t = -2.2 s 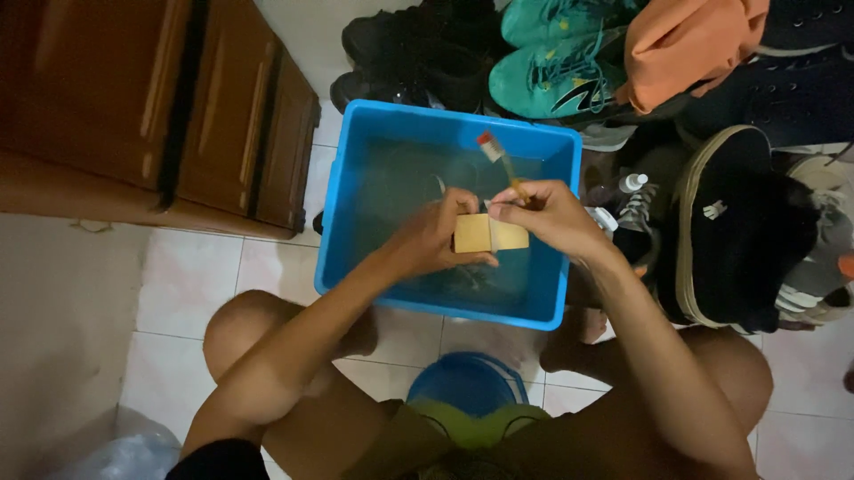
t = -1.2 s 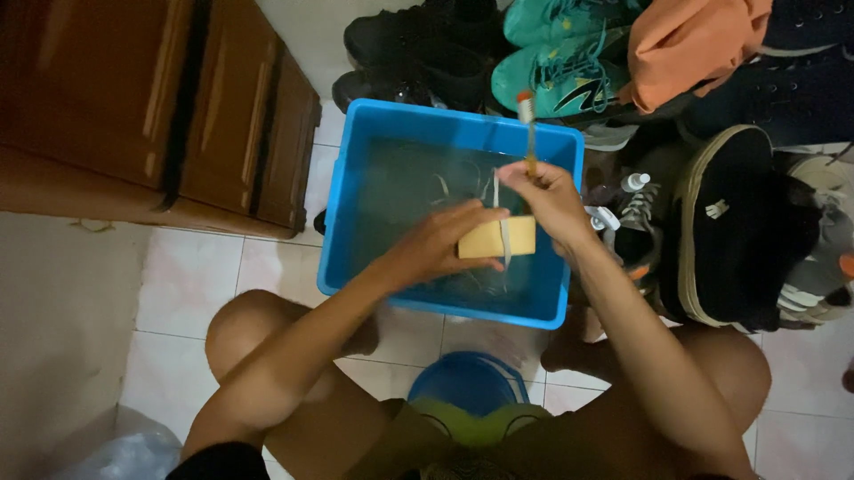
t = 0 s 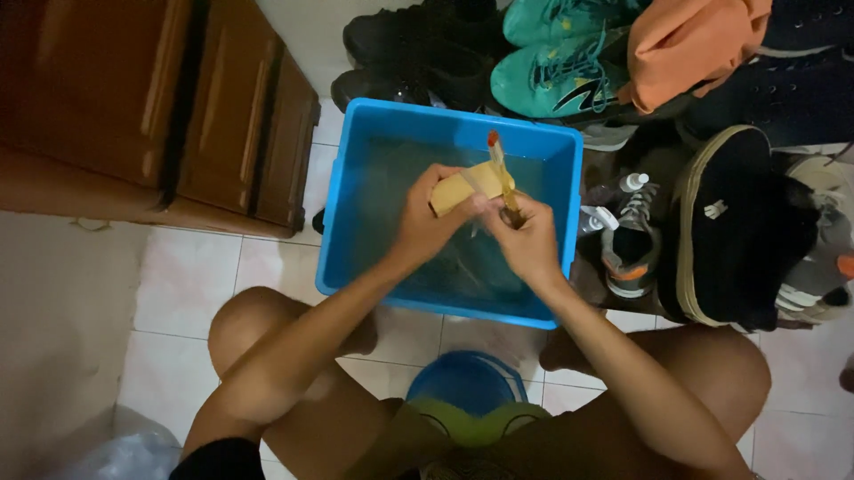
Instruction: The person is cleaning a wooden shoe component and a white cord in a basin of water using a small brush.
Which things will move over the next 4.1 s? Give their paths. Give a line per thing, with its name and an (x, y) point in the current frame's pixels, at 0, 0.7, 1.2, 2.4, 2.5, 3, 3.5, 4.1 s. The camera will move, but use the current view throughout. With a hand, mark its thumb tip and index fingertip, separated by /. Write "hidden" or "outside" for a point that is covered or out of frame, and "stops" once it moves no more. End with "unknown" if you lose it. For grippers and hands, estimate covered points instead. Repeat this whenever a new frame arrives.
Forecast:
wooden block brush: (467, 188) (446, 174) (466, 197) (475, 210) (477, 212) (471, 202) (471, 202) (478, 212)
red-tipped toothbrush: (504, 179) (525, 212) (539, 192) (515, 189) (517, 190) (521, 195) (520, 199) (498, 213)
white shoelace: (476, 193) (450, 174) (470, 198) (481, 213) (481, 214) (471, 205) (471, 203) (479, 211)
left hand: (487, 201)/(467, 179) (462, 194)/(439, 158) (476, 221)/(462, 183) (480, 236)/(476, 191) (480, 236)/(477, 189) (478, 227)/(468, 183) (477, 223)/(468, 184) (484, 234)/(481, 190)
right hand: (480, 205)/(485, 223) (545, 232)/(542, 248) (551, 193)/(549, 195) (527, 188)/(538, 189) (529, 188)/(538, 187) (530, 192)/(540, 190) (530, 200)/(543, 198) (506, 215)/(520, 207)

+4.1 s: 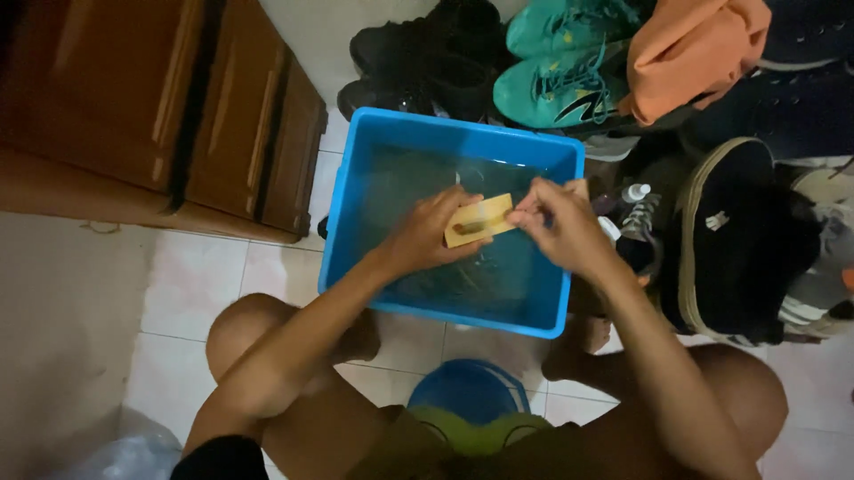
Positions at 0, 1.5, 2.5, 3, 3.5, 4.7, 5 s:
wooden block brush: (479, 220) (501, 253) (468, 187) (460, 184) (457, 192) (473, 210) (476, 219)
red-tipped toothbrush: (499, 221) (527, 158) (507, 198) (514, 181) (524, 208) (516, 214) (523, 209)
white shoelace: (480, 220) (505, 246) (474, 192) (462, 184) (461, 196) (477, 207) (480, 223)
left hand: (485, 242)/(482, 198) (499, 280)/(511, 227) (487, 201)/(467, 175) (475, 197)/(454, 179) (468, 217)/(455, 174) (480, 231)/(474, 189) (479, 244)/(483, 197)
right hand: (508, 224)/(521, 217) (499, 188)/(500, 195) (476, 220)/(473, 222) (503, 201)/(501, 203) (533, 223)/(549, 248) (524, 213)/(532, 216) (534, 210)/(543, 211)

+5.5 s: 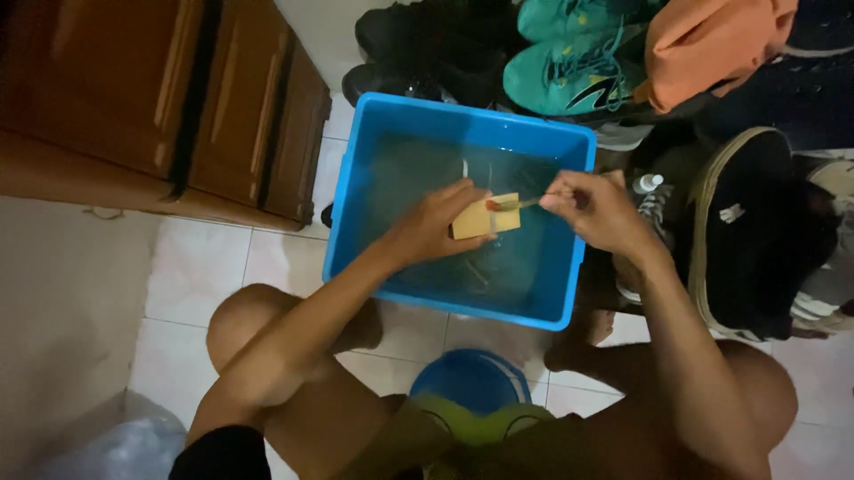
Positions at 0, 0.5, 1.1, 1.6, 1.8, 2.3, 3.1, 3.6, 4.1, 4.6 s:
red-tipped toothbrush: (528, 203) (530, 203) (515, 214) (512, 215) (526, 205) (527, 203) (523, 205) stops
white shoelace: (491, 221) (487, 228) (488, 229) (487, 225) (489, 221) (485, 218) (484, 217) stops
right hand: (538, 206)/(549, 206) (542, 203)/(547, 208) (522, 216)/(530, 224) (516, 221)/(524, 224) (532, 207)/(543, 215) (538, 203)/(548, 215) (532, 210)/(546, 229) (534, 211)/(550, 231) (534, 218)/(540, 244) (535, 213)/(541, 240)

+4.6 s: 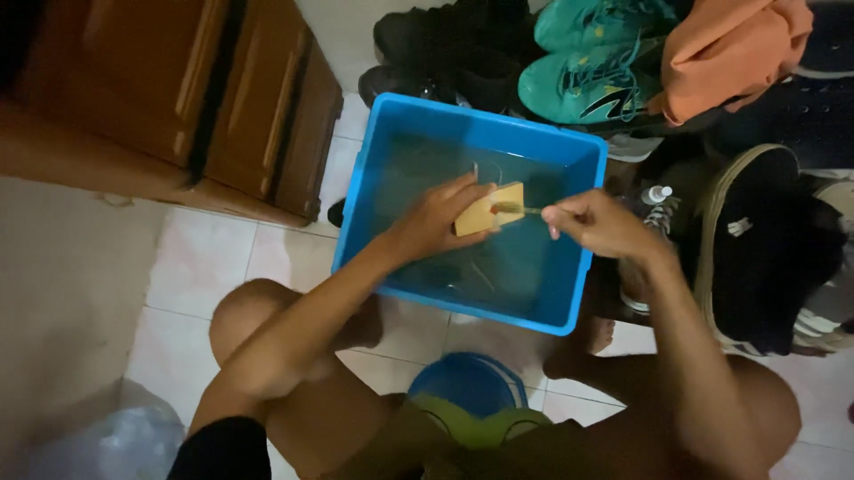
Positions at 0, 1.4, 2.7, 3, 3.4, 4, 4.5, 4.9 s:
wooden block brush: (488, 209) (512, 241) (498, 191) (499, 190) (501, 197) (479, 176) (475, 185) (487, 213)
red-tipped toothbrush: (532, 211) (527, 172) (542, 196) (531, 209) (527, 213) (534, 177) (539, 217) (528, 220)
white shoelace: (491, 213) (517, 238) (502, 194) (499, 193) (502, 198) (479, 179) (475, 186) (488, 212)
left hand: (490, 234)/(494, 188) (508, 276)/(524, 216) (509, 219)/(499, 171) (505, 214)/(495, 175) (505, 214)/(496, 179) (489, 201)/(474, 166) (484, 214)/(466, 174) (496, 238)/(488, 202)
right hand: (547, 215)/(551, 242) (512, 192)/(513, 196) (507, 211)/(504, 217) (501, 215)/(498, 222) (505, 215)/(497, 226) (521, 205)/(528, 204) (560, 252)/(555, 259) (549, 217)/(544, 236)

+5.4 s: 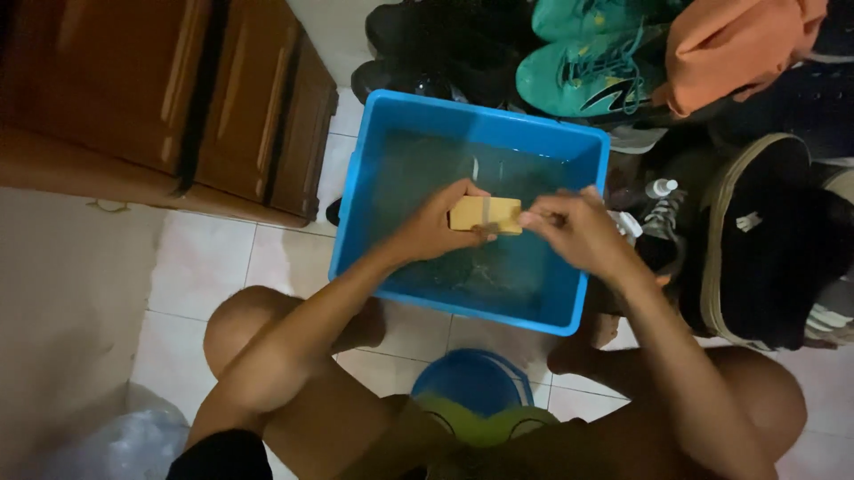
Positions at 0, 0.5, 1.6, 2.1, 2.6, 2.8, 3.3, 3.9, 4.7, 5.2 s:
red-tipped toothbrush: (531, 217) (520, 222) (526, 205) (523, 206) (514, 215) (529, 200) (527, 204) (512, 220) (527, 200) (531, 205)
right hand: (515, 221)/(536, 233) (520, 219)/(533, 227) (532, 205)/(543, 210) (525, 207)/(538, 211) (512, 215)/(524, 222) (533, 200)/(551, 206) (531, 204)/(541, 211) (518, 220)/(529, 223) (536, 198)/(549, 208) (539, 198)/(558, 216)

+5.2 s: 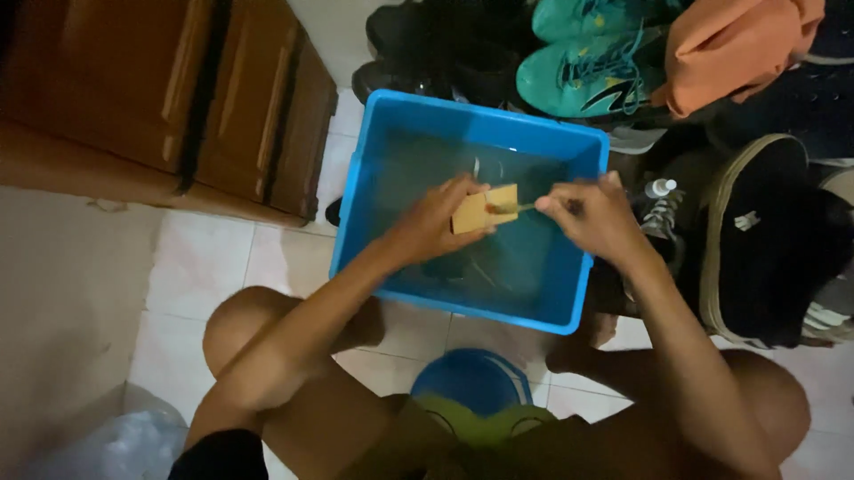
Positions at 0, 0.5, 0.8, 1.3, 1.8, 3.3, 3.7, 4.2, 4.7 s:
wooden block brush: (484, 209) (482, 209) (483, 216) (488, 221) (476, 212) (465, 225) (472, 231) (447, 262) (435, 290)
red-tipped toothbrush: (527, 207) (527, 208) (506, 227) (510, 217) (548, 179) hidden hidden hidden hidden
white shoelace: (484, 211) (483, 210) (482, 212) (485, 220) (477, 213) (467, 219) (478, 223) (509, 236) (477, 201)
left hand: (488, 237)/(488, 189) (486, 235)/(485, 192) (483, 242)/(484, 199) (492, 246)/(489, 205) (480, 241)/(475, 197) (470, 243)/(462, 201) (478, 250)/(475, 209) (443, 272)/(454, 240) (484, 221)/(480, 219)
right hand: (535, 200)/(554, 218) (536, 207)/(549, 221) (510, 227)/(526, 235) (512, 216)/(528, 226) (553, 180)/(576, 206) (498, 226)/(503, 226) (482, 239)/(478, 239) (556, 227)/(545, 188) (478, 207)/(476, 210)

